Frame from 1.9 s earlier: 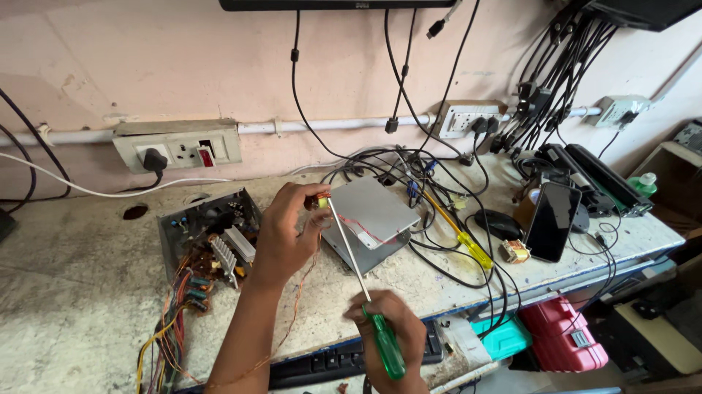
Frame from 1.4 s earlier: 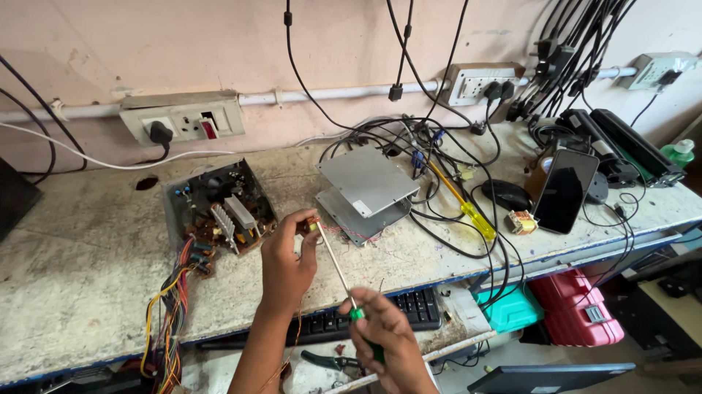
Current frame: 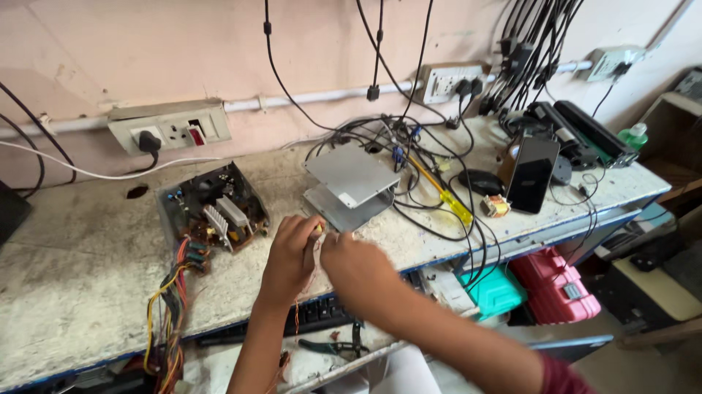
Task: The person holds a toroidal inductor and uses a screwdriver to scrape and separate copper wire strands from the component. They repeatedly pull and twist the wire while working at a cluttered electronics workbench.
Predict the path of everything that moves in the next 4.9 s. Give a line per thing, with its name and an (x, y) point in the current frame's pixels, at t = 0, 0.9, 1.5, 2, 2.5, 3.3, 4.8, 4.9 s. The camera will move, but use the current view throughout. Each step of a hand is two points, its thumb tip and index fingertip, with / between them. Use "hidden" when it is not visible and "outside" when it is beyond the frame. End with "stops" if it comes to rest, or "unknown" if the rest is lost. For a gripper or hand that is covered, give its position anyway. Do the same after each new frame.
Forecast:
yellow toroidal inductor with copper wire: (317, 228) (318, 227) (326, 230) (329, 231) (333, 233) (349, 252) stops
green-handled screwdriver: (331, 233) (360, 263) (369, 218) (332, 261) (380, 230) (384, 217) (371, 205) (361, 210)
left hand: (318, 231)/(320, 217) (325, 228)/(322, 218) (319, 229)/(337, 231) (328, 241)/(327, 243) (321, 228)/(347, 226) (347, 263)/(358, 244) (341, 258)/(353, 242) (338, 258)/(354, 244)
right hand: (344, 266)/(339, 247) (361, 278)/(352, 252) (351, 224)/(355, 208) (309, 265)/(315, 272) (411, 213)/(384, 245) (429, 169)/(407, 178) (405, 146)/(386, 165) (395, 149)/(377, 169)

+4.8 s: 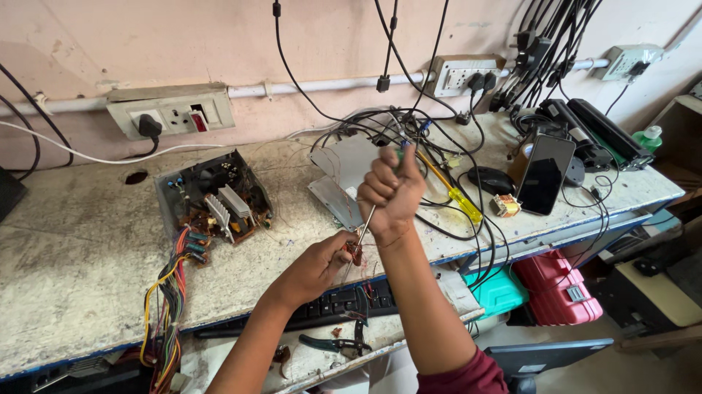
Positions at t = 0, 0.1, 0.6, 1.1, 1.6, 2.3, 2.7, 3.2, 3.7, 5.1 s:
yellow toroidal inductor with copper wire: (352, 250) (351, 249) (337, 236) (329, 221) (320, 223) (321, 215) (337, 204) (336, 216) (331, 224) (316, 218)
green-handled screwdriver: (376, 204) (366, 209) (293, 297) (507, 225) (433, 227) (427, 227) stops
left hand: (345, 259)/(357, 242) (342, 258)/(359, 244) (339, 236)/(349, 232) (328, 225)/(339, 210) (322, 230)/(331, 216) (330, 232)/(323, 202) (324, 222)/(327, 205) (345, 233)/(333, 199) (330, 240)/(327, 216) (320, 224)/(313, 215)
right hand: (413, 144)/(393, 163) (402, 147)/(384, 167) (286, 324)/(304, 310) (547, 258)/(507, 229) (480, 219)/(478, 214) (333, 219)/(332, 211) (349, 210)/(343, 205) (347, 214)/(338, 215) (343, 216)/(345, 233) (337, 228)/(327, 215)

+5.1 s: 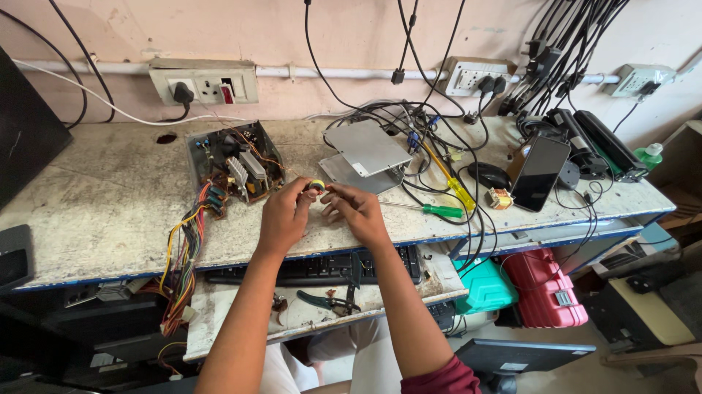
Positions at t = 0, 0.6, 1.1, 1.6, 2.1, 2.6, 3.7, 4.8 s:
yellow toroidal inductor with copper wire: (316, 186) (316, 186) (318, 194) (322, 206) (322, 205) (317, 195) (323, 203) (327, 204)
left hand: (319, 190)/(314, 182) (317, 191)/(312, 181) (313, 187)/(317, 191) (316, 197)/(323, 214) (320, 194)/(320, 214) (313, 188)/(320, 204) (322, 192)/(324, 202) (325, 196)/(323, 198)

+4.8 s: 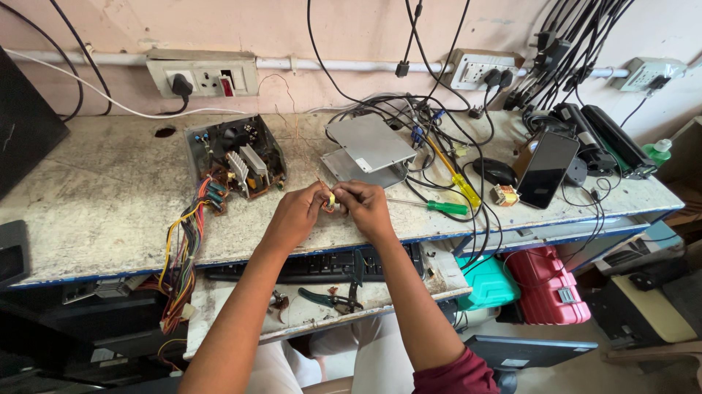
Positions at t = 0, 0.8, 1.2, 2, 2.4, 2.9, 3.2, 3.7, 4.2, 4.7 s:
yellow toroidal inductor with copper wire: (330, 200) (340, 198) (334, 198) (323, 188) (325, 195) (320, 195) (318, 196) (317, 196) (324, 190) (316, 192)
left hand: (329, 193)/(327, 194) (334, 213)/(340, 193) (328, 208)/(337, 183) (324, 200)/(321, 177) (323, 204)/(322, 183) (325, 204)/(324, 183) (323, 206)/(322, 184) (319, 202)/(321, 181) (321, 199)/(326, 181) (312, 183)/(314, 186)
right hand: (335, 191)/(330, 191) (341, 187)/(336, 192) (340, 189)/(333, 190) (331, 189)/(319, 177) (325, 203)/(328, 183) (338, 210)/(328, 198) (336, 212)/(326, 199) (323, 206)/(326, 200) (329, 203)/(332, 198) (321, 214)/(322, 207)

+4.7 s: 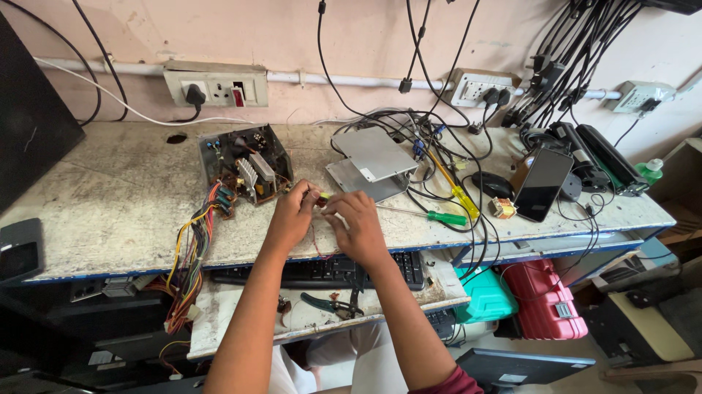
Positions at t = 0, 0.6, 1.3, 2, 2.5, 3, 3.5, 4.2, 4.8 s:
yellow toroidal inductor with copper wire: (321, 198) (322, 200) (317, 196) (312, 197) (316, 197) (309, 192) (308, 196) (302, 198) (302, 196)
left hand: (318, 189)/(319, 193) (316, 189)/(317, 189) (310, 188)/(315, 190) (304, 187)/(314, 191) (330, 203)/(316, 182) (311, 201)/(305, 188) (310, 200)/(307, 189) (299, 194)/(304, 194) (292, 189)/(303, 203)
right hand: (327, 219)/(328, 212) (329, 216)/(330, 211) (337, 203)/(342, 203) (349, 200)/(338, 208) (340, 203)/(337, 197) (335, 207)/(342, 192) (347, 204)/(346, 194) (327, 192)/(323, 185) (318, 200)/(310, 194)

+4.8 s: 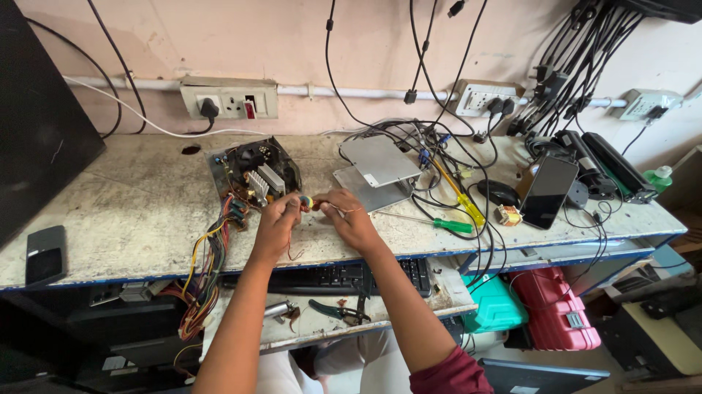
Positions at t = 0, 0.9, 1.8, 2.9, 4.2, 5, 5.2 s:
yellow toroidal inductor with copper wire: (307, 204) (314, 205) (321, 208) (316, 205) (315, 208) stops
left hand: (297, 197)/(308, 210) (312, 201)/(312, 203) (320, 219)/(324, 197) (319, 215)/(319, 193) (317, 217)/(320, 198) (310, 216)/(318, 192) (317, 214)/(321, 195)

